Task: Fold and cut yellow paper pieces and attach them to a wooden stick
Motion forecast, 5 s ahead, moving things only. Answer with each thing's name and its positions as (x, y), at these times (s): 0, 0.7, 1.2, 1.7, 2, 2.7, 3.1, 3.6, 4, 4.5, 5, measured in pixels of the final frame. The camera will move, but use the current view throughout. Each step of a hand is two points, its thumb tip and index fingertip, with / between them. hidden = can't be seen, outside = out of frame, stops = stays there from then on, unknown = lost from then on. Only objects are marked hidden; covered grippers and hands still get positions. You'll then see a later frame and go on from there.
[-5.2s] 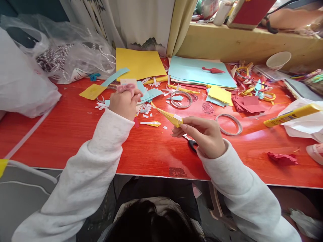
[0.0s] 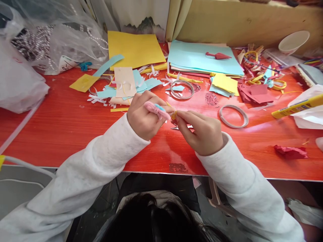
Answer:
folded yellow paper cone: (174, 116) (174, 114) (175, 113) (187, 123) (185, 117) (181, 115) (180, 113) (177, 113) (177, 111) (175, 109) (174, 110)
left hand: (171, 114)/(173, 110) (169, 106)/(167, 99) (174, 113)/(183, 103) (174, 120)/(180, 116) (169, 111)/(175, 112) (174, 115)/(175, 113) (172, 116)/(173, 114) (173, 116)/(173, 113) (170, 117)/(173, 110) (170, 115)/(172, 111) (170, 115)/(170, 114)
right hand: (180, 119)/(172, 118) (181, 118)/(171, 117) (184, 110)/(178, 104) (185, 108)/(173, 97) (183, 103)/(174, 122) (178, 117)/(179, 123) (177, 117)/(176, 121) (175, 118)/(173, 120) (175, 118)/(172, 117) (174, 120)/(170, 117) (173, 120)/(169, 120)

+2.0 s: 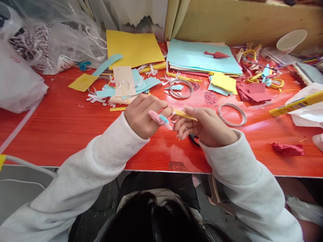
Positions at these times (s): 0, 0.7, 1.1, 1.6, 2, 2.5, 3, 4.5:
folded yellow paper cone: (184, 115) (180, 114) (178, 112) (176, 111) (175, 110) (174, 108) (173, 109) (177, 113)
right hand: (181, 102)/(173, 121) (177, 116)/(178, 121) (176, 115)/(175, 119) (174, 117)/(172, 119) (174, 117)/(171, 116) (173, 118)/(169, 116) (172, 119)/(168, 119) (177, 115)/(173, 119)

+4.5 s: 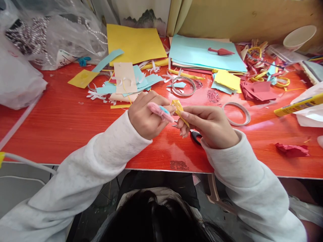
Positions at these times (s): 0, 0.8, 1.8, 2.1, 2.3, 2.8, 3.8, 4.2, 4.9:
folded yellow paper cone: (180, 111) (177, 108) (175, 106) (178, 107) (178, 106) (177, 109) (177, 110) (177, 110) (185, 110)
left hand: (174, 113)/(176, 109) (172, 111)/(172, 109) (171, 111)/(171, 111) (156, 97)/(155, 100) (159, 96)/(157, 94) (165, 104)/(165, 103) (156, 94)/(152, 96) (150, 94)/(157, 101) (160, 97)/(180, 95)
right hand: (180, 113)/(175, 117) (178, 116)/(171, 118) (177, 115)/(170, 117) (178, 113)/(174, 99) (179, 112)/(177, 101) (177, 114)/(176, 104) (178, 115)/(172, 99) (180, 114)/(172, 100) (187, 111)/(178, 116)

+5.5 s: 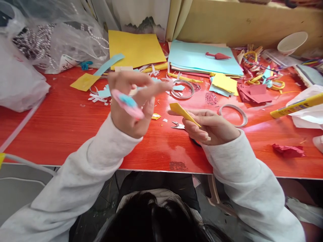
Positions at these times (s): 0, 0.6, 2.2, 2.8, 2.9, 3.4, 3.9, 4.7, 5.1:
folded yellow paper cone: (182, 112) (167, 114) (166, 107) (168, 108) (169, 105) (169, 99) stops
yellow paper piece with white tape strip: (155, 117) (155, 117) (155, 117) (155, 117) (155, 117) (155, 117) (157, 120) (169, 111) (172, 103)
left hand: (160, 101)/(173, 88) (162, 104)/(163, 108) (156, 102)/(156, 101) (158, 104)/(159, 106) (159, 103)/(160, 105) (159, 104)/(160, 102) (155, 122)/(150, 118) (166, 107)/(168, 108) (160, 94)/(161, 95)
right hand: (184, 114)/(175, 117) (174, 121)/(166, 105) (196, 110)/(195, 107) (199, 109)/(196, 108) (199, 109)/(196, 108) (197, 110)/(194, 110) (191, 113)/(188, 113) (173, 115)/(169, 119) (179, 110)/(176, 115)

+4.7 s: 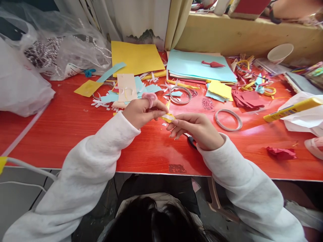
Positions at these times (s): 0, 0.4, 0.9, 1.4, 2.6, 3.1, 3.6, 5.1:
yellow paper piece with white tape strip: (169, 118) (171, 110) (169, 116) (164, 101) (173, 104) (179, 110) (179, 113) (175, 108)
black-handled scissors: (190, 138) (190, 138) (190, 138) (190, 138) (208, 106) (188, 118) (187, 119) (192, 117)
left hand: (166, 113)/(167, 113) (160, 101)/(161, 102) (170, 109)/(165, 109) (167, 94)/(168, 103) (177, 100)/(174, 105) (183, 105)/(176, 112) (185, 110)/(178, 115) (178, 103)/(174, 111)
right hand: (172, 120)/(169, 124) (177, 115)/(175, 120) (175, 120)/(172, 122) (198, 136)/(194, 124) (209, 126)/(196, 105) (190, 125)/(181, 129) (188, 125)/(183, 131) (193, 122)/(176, 117)

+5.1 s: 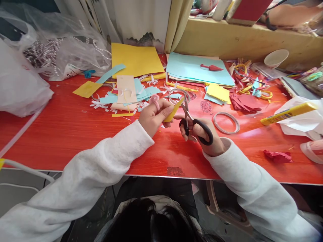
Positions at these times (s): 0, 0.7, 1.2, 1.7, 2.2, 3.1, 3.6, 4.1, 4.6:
yellow paper piece with white tape strip: (173, 111) (159, 101) (159, 101) (172, 114) (175, 117) (174, 118) (172, 118) (171, 118) (170, 114)
black-handled scissors: (190, 120) (185, 117) (185, 124) (184, 123) (181, 125) (181, 124) (185, 122) (199, 115) (182, 125)
left hand: (176, 106)/(173, 113) (149, 90)/(147, 100) (163, 94)/(159, 99) (177, 111)/(173, 113) (178, 114)/(175, 118) (177, 115)/(174, 118) (175, 115)/(173, 119) (173, 114)/(170, 118) (172, 111)/(170, 114)
right hand: (191, 125)/(175, 119) (176, 132)/(180, 107) (179, 134)/(177, 126) (181, 132)/(176, 129) (180, 132)/(178, 137) (178, 131)/(182, 138) (182, 130)/(182, 133) (200, 117)/(187, 123) (180, 133)/(176, 131)

